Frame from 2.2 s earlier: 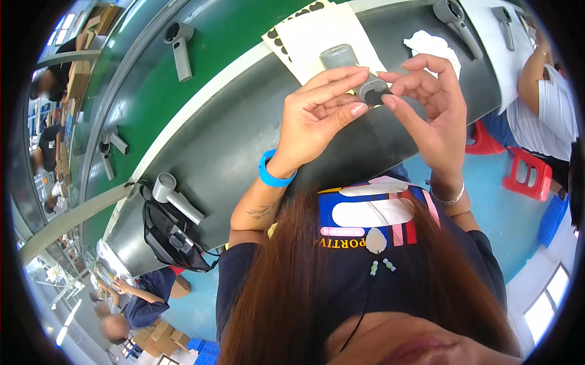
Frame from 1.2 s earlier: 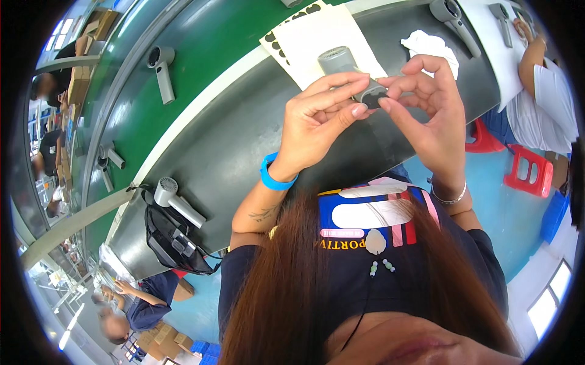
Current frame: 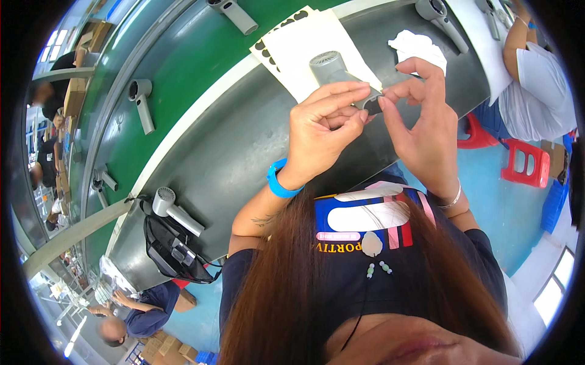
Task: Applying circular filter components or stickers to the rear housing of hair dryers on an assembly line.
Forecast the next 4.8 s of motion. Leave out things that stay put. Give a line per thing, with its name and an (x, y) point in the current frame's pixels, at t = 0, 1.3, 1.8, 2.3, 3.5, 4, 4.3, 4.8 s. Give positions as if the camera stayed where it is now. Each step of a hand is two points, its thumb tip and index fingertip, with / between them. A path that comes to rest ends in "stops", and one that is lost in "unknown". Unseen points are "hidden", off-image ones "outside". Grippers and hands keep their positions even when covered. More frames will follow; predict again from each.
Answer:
gray handheld fan: (339, 76) (257, 23) outside outside stops
gray handheld fan: (142, 102) (142, 102) (142, 102) (103, 174) (178, 147) (187, 140) (178, 128) (186, 121)
gray handheld fan: (175, 209) (175, 209) (175, 209) (175, 209) (473, 36) outside stops
gray handheld fan: (233, 13) (233, 13) (233, 13) (233, 13) (233, 13) (233, 13) (233, 13) (171, 72)
black oval sticker: (372, 106) (283, 48) hidden hidden hidden hidden hidden hidden
left hand: (362, 115)/(367, 89) (217, 88)/(209, 75) (131, 136)/(119, 141) (86, 284)/(79, 309) (125, 130)/(115, 111) (138, 117)/(124, 111) (163, 79)/(150, 88) (177, 75)/(169, 84)
right hand: (389, 102)/(401, 70) (295, 39)/(259, 34) outside (200, 130)/(183, 135) (479, 61)/(481, 55) (475, 41)/(482, 37) outside (270, 9)/(262, 5)

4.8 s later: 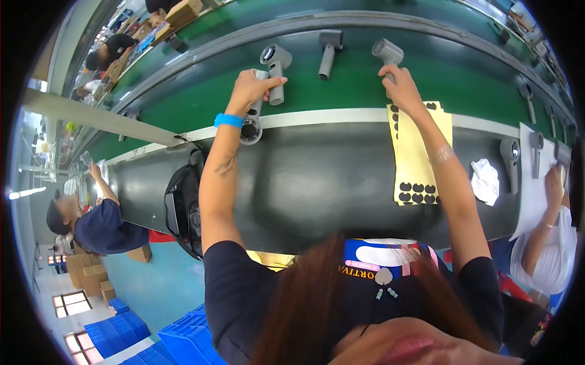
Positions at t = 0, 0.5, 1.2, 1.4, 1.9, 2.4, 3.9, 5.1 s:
gray handheld fan: (329, 50) (329, 50) (329, 50) (329, 50) (314, 69) (390, 134) (374, 64) (374, 64)
gray handheld fan: (251, 119) (344, 178) (318, 173) (271, 144) (287, 67) (353, 150) (329, 129) (458, 185)
gray handheld fan: (275, 71) (404, 129) (467, 139) (471, 141) (459, 149) (468, 157) stops
gray handheld fan: (388, 57) (485, 143) (489, 153) stops
left hand: (287, 81)/(273, 82) (405, 155)/(389, 140) (363, 125)/(347, 116) (299, 88)/(278, 79) (307, 68)/(291, 49) (389, 152)/(373, 111) (364, 132)/(355, 118) (442, 261)/(464, 251)
right hand: (389, 83)/(385, 74) (476, 170)/(479, 156) (462, 151)/(480, 137) (469, 149)/(482, 137) (462, 136)/(467, 121) (393, 144)/(383, 114) (427, 95)/(423, 74) (467, 202)/(464, 183)

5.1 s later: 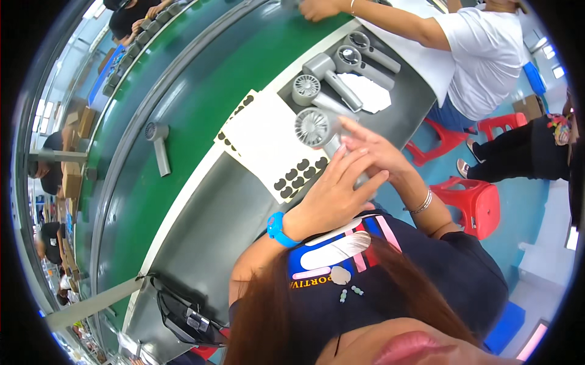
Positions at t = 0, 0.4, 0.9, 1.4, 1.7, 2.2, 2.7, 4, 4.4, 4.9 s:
gray handheld fan: (322, 134) (301, 146) (279, 135) (298, 130) (316, 109) (216, 138) (128, 195) (273, 98) (321, 87) (321, 93)
gray handheld fan: (359, 66) (359, 66) (359, 66) (359, 66) (359, 66) (359, 66) (344, 69) (424, 74) (414, 69) (397, 77)
gray handheld fan: (370, 50) (370, 50) (390, 43) (405, 47) (398, 45) hidden hidden hidden hidden (367, 62)
left hand: (372, 206)/(380, 182) (334, 155)/(318, 131) (294, 131)/(292, 125) (312, 126)/(311, 122) (327, 106)/(331, 101) (236, 144)/(223, 134) (137, 198)/(124, 200) (315, 109)/(300, 96) (366, 102)/(347, 85) (358, 103)/(351, 99)
right hand: (344, 138)/(334, 121) (347, 108)/(339, 83) (398, 40)/(379, 45) (415, 41)/(391, 39) (411, 45)/(383, 46) (366, 83)/(368, 71) (368, 80)/(372, 70) (398, 62)/(373, 59) (383, 69)/(359, 76) (377, 81)/(349, 82)

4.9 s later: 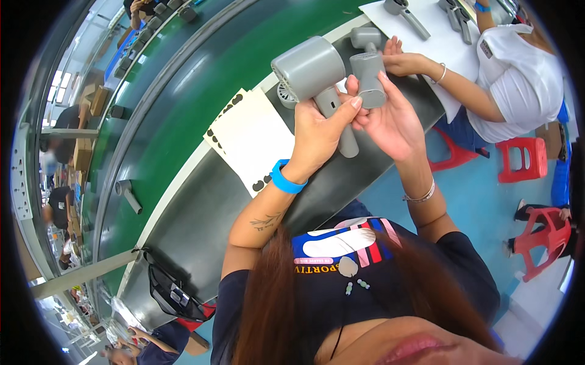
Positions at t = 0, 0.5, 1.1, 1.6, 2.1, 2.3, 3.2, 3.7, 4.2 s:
gray handheld fan: (318, 84) (304, 40) (322, 51) (317, 65) (311, 79) (329, 122) (208, 126) (198, 148) (208, 150)
gray handheld fan: (405, 16) (405, 16) (405, 16) (405, 16) (405, 16) (405, 16) (413, 23) (428, 58) (425, 79)
gray handheld fan: (368, 78) (371, 90) (405, 113) (430, 119) (420, 123) (422, 106) (240, 96) (225, 120) (238, 123)
left hand: (358, 97)/(352, 92) (298, 17)/(308, 22) (315, 28)/(325, 41) (311, 42)/(319, 51) (304, 57)/(312, 67) (329, 102)/(341, 107) (201, 121)/(230, 84) (188, 146)/(211, 106) (200, 149)/(225, 110)
right hand: (384, 75)/(353, 73) (388, 90)/(358, 87) (415, 109)/(401, 96) (421, 119)/(427, 104) (446, 132)/(425, 117) (455, 127)/(439, 115) (423, 42)/(433, 35) (420, 54)/(440, 42) (413, 88)/(434, 82)

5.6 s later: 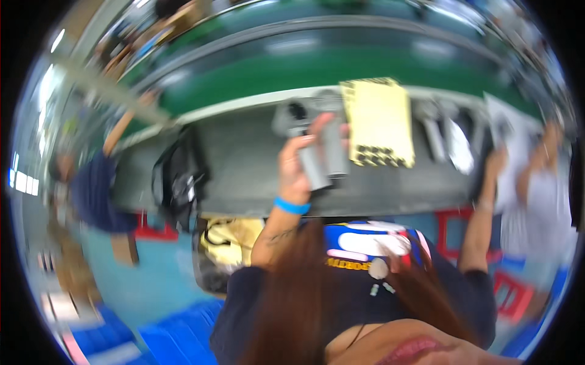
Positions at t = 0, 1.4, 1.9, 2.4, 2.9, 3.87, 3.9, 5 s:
gray handheld fan: (303, 141) (334, 170) (337, 166) (341, 158) (339, 158) (330, 166) (330, 166) (333, 162)
gray handheld fan: (331, 130) (359, 160) (363, 158) (364, 152) (363, 152) (357, 159) stops
gray handheld fan: (451, 119) (448, 117) (463, 124) (465, 127) (464, 122) (464, 115) stops
left hand: (308, 139)/(330, 116) (330, 173)/(353, 145) (334, 170)/(355, 144) (336, 164)/(357, 138) (335, 164)/(356, 138) (326, 172)/(350, 144) stops
right hand: (496, 149)/(500, 142) (456, 153)/(449, 140) (464, 142)/(463, 122) (474, 141)/(468, 130) (466, 156)/(469, 139) (439, 151)/(434, 135) (441, 148)/(436, 132) (434, 153)/(430, 141)

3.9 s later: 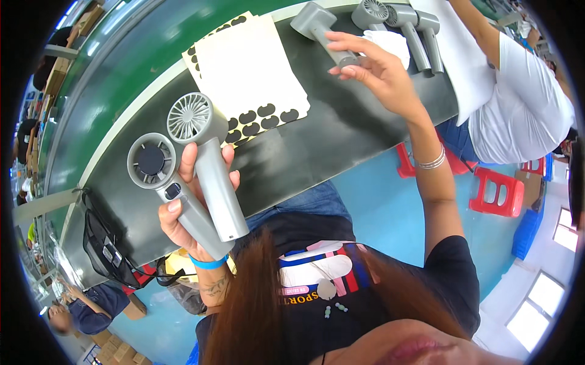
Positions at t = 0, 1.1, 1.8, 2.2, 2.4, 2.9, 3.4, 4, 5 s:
gray handheld fan: (174, 192) (176, 184) (193, 184) (190, 185) (188, 185) (200, 178) (218, 170) (218, 170) (291, 140)
gray handheld fan: (430, 36) (430, 36) (430, 36) (430, 36) (430, 36) (430, 36) (436, 40) (455, 51) (472, 67)
gray handheld fan: (207, 157) (207, 150) (245, 145) (238, 148) (235, 149) (243, 145) (265, 140) (264, 142) (344, 125)
gray handheld fan: (323, 33) (314, 41) (332, 52) stops
gray handheld fan: (409, 32) (409, 32) (425, 27) (437, 38) (436, 38) (434, 45) (450, 55) stops
left hand: (171, 205)/(192, 143) (171, 201)/(190, 137) (188, 205)/(225, 129) (185, 203)/(218, 128) (185, 202)/(216, 129) (196, 193)/(226, 128) (213, 188)/(249, 123) (217, 185)/(247, 123) (297, 150)/(337, 107)
right hand: (348, 72)/(330, 52) (338, 83)/(323, 68) (430, 76)/(424, 57) (427, 79)/(430, 55) (427, 76)/(428, 56) (424, 91)/(419, 66) (437, 75)/(436, 56) (451, 74)/(447, 57) (407, 76)/(409, 58)

